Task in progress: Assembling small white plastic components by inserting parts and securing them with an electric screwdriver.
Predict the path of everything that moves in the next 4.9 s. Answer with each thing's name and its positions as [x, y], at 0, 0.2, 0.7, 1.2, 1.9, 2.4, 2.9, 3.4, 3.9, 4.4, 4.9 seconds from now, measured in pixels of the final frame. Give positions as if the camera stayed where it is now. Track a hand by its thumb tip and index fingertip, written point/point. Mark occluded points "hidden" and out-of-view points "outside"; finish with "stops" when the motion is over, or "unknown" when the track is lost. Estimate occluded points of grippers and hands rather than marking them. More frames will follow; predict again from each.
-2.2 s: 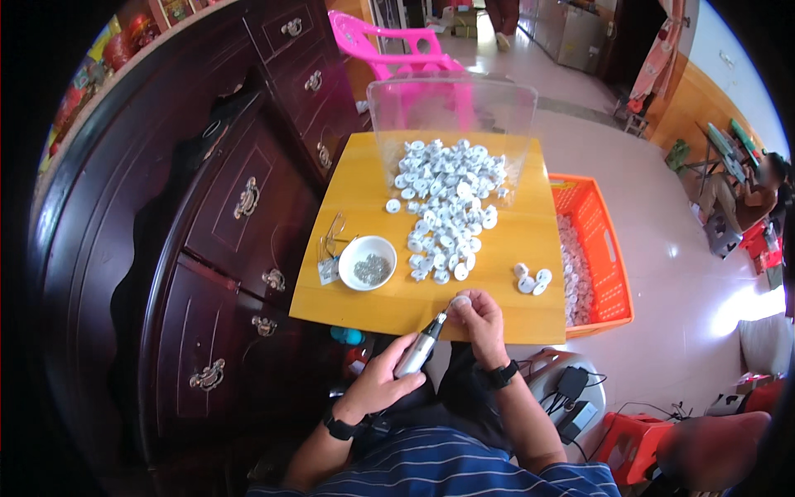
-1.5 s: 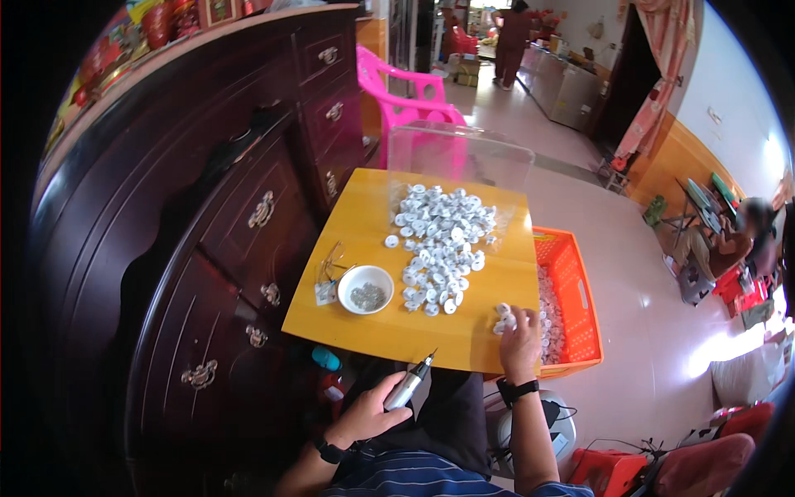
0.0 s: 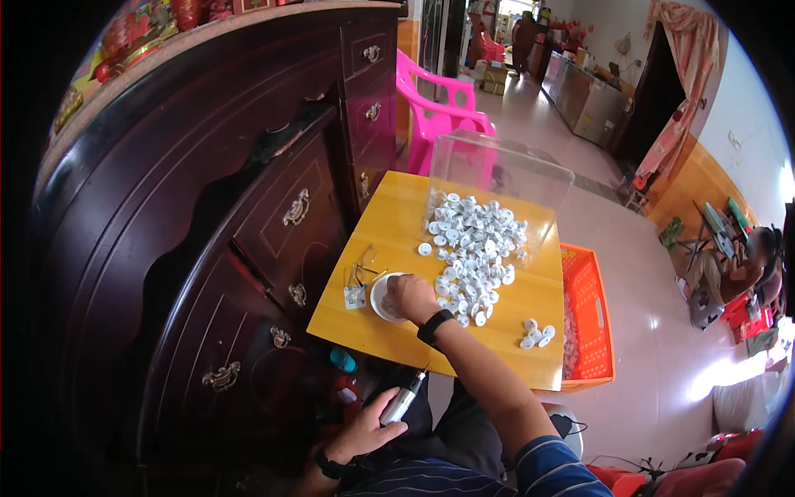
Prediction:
silver electric screwdriver: [401, 401] [401, 402] [414, 394] [423, 400] [431, 396] [421, 389] [404, 389] [409, 388] [425, 396] [431, 390] [431, 389]
round white plastic component: hidden hidden hidden hidden hidden [442, 315] [442, 316] [462, 326] [476, 339] [481, 339] [482, 344]
small metal screw: hidden hidden [452, 345] [448, 358] [456, 358] [449, 343] [429, 341] [435, 342] [457, 350] [463, 346] [463, 344]
left hand: [406, 426]/[400, 390] [405, 425]/[399, 389] [417, 423]/[412, 381] [426, 428]/[422, 387] [433, 421]/[431, 384] [426, 418]/[422, 377] [410, 415]/[403, 379] [413, 417]/[407, 376] [429, 422]/[425, 384] [434, 418]/[431, 378] [435, 416]/[431, 376]
right hand: [390, 298]/[396, 293] [399, 292]/[400, 288] [457, 339]/[456, 338] [454, 351]/[452, 348] [464, 349]/[463, 346] [462, 341]/[459, 330] [437, 320]/[443, 314] [461, 330]/[458, 323] [472, 340]/[475, 334] [478, 335]/[477, 330] [481, 339]/[482, 334]

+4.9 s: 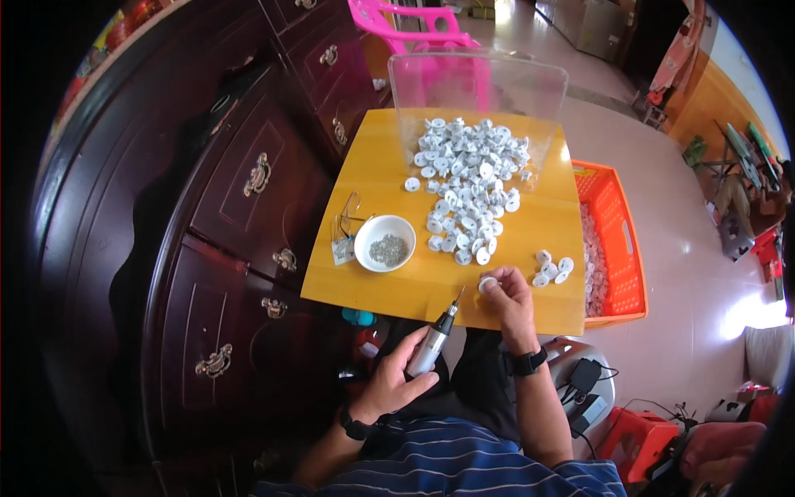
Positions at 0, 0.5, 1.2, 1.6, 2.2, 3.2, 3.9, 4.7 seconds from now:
silver electric screwdriver: [431, 344] [435, 344] [449, 342] [448, 343] [447, 342] [446, 346] [439, 357] [438, 353]
round white plastic component: [487, 286] [493, 285] [486, 288] [486, 289] [484, 291] [499, 292] [569, 292] hidden
left hand: [437, 375]/[431, 329] [442, 376]/[434, 330] [453, 373]/[445, 323] [452, 373]/[445, 323] [451, 368]/[445, 325] [448, 376]/[445, 333] [440, 384]/[441, 342] [438, 384]/[436, 345]
right hand: [487, 280]/[488, 274] [489, 284]/[491, 271] [482, 289]/[478, 279] [481, 290]/[477, 280] [478, 291]/[475, 282] [493, 292]/[491, 284] [561, 301]/[571, 280] [526, 285]/[524, 273]

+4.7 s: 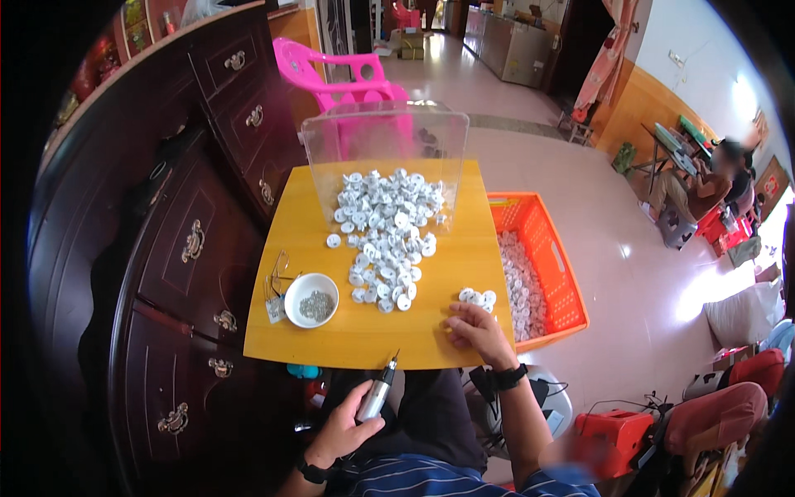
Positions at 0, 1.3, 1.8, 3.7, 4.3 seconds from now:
silver electric screwdriver: [376, 395] [368, 398] [359, 408] hidden [362, 412]
left hand: [382, 423]/[374, 388] [374, 423]/[362, 385] [369, 433]/[355, 397] unknown
right hand: [452, 320]/[449, 309] [485, 256]/[487, 244] [322, 299]/[325, 296] [392, 346]/[391, 344] [386, 352]/[385, 350]

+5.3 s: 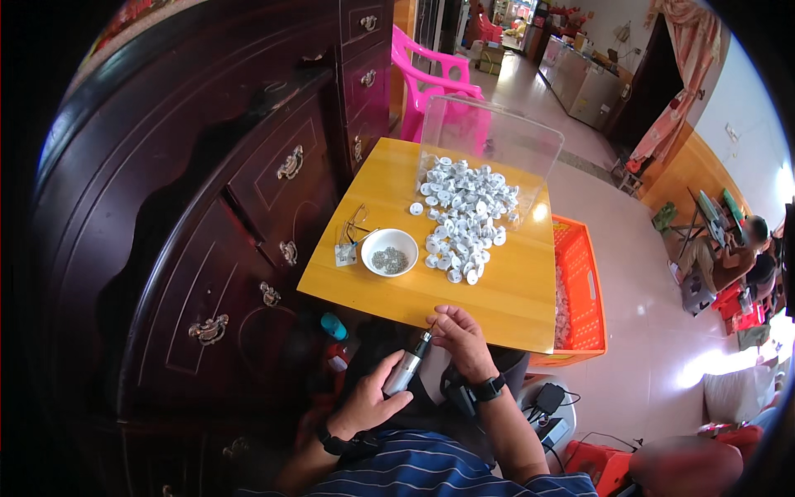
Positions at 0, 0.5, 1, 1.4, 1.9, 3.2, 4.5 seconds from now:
silver electric screwdriver: [406, 368] [400, 364] [396, 362] [395, 363] [408, 359] [434, 360] [436, 359]
round white plastic component: [472, 277] [473, 275] [471, 275] [481, 281] [491, 288] [475, 316] [474, 317]
small metal screw: [435, 322] [428, 314] [425, 311] [423, 313] [436, 310] [464, 323] hidden
left hand: [409, 394]/[405, 352] [405, 391]/[398, 349] [400, 388]/[395, 348] [400, 390]/[393, 349] [412, 387]/[405, 346] [434, 384]/[433, 344] [438, 383]/[436, 343]
right hand: [443, 316]/[440, 309] [472, 285]/[473, 274] [466, 280]/[470, 272] [473, 279]/[474, 276] [495, 285]/[492, 281] [468, 315]/[467, 310] [467, 317]/[467, 315]

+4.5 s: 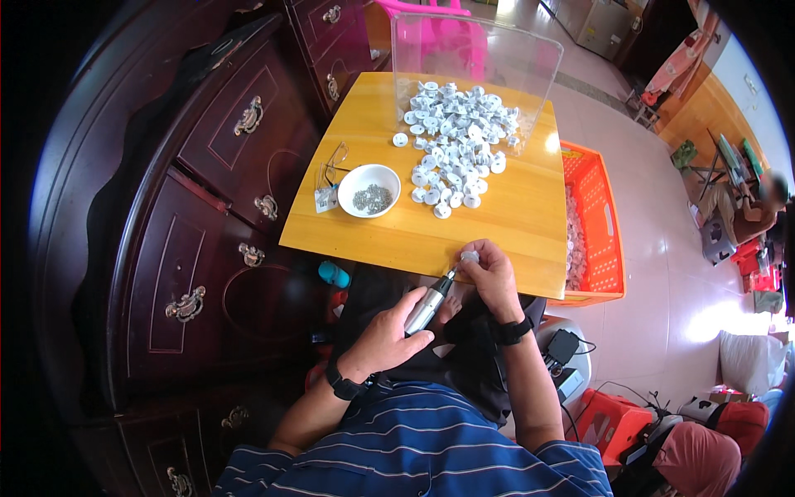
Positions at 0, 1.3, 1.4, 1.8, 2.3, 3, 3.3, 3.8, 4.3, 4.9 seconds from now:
silver electric screwdriver: [427, 307] [421, 334] [422, 338] [441, 310] hidden hidden hidden [446, 296] [434, 297] [442, 298]
round white plastic component: [470, 257] [520, 241] [530, 239] [598, 249] hidden hidden hidden hidden hidden hidden
left hand: [431, 334]/[427, 289] [421, 356]/[429, 321] [419, 361]/[427, 327] [440, 329]/[442, 299] [445, 313]/[457, 295] [407, 327]/[418, 306] [415, 331]/[425, 310] [432, 326]/[437, 303] [428, 306]/[432, 290] [443, 306]/[450, 289]
right hand: [464, 256]/[463, 254] [514, 240]/[514, 238] [523, 238]/[524, 236] [595, 251]/[599, 239] [580, 285]/[592, 276] [509, 351]/[508, 347] stops

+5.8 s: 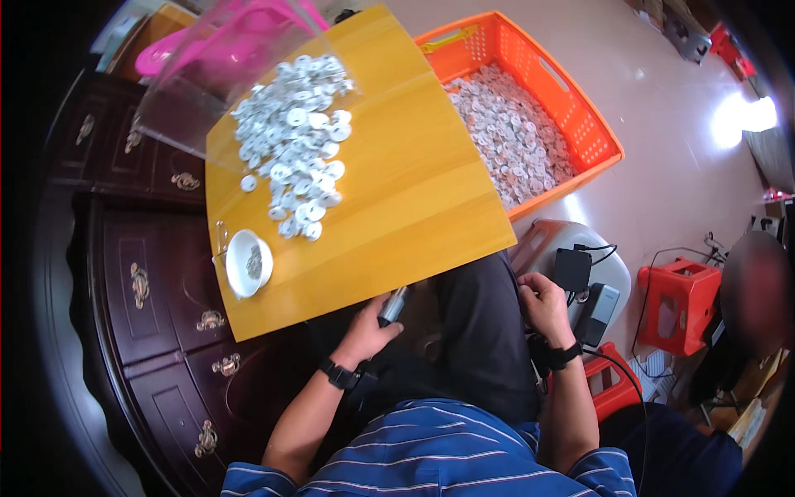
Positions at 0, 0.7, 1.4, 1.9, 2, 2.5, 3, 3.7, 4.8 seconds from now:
silver electric screwdriver: [393, 308] [380, 356] [365, 419] [370, 413] [365, 417] [369, 417] [366, 425] [362, 425] [342, 421]
right hand: [519, 289]/[518, 284] [402, 324]/[387, 317] [399, 328]/[395, 322] [400, 325]/[398, 319] [405, 321]/[401, 317] [385, 348]/[384, 339] [373, 371]/[369, 369] [374, 377]/[361, 370] [350, 273]/[348, 286]

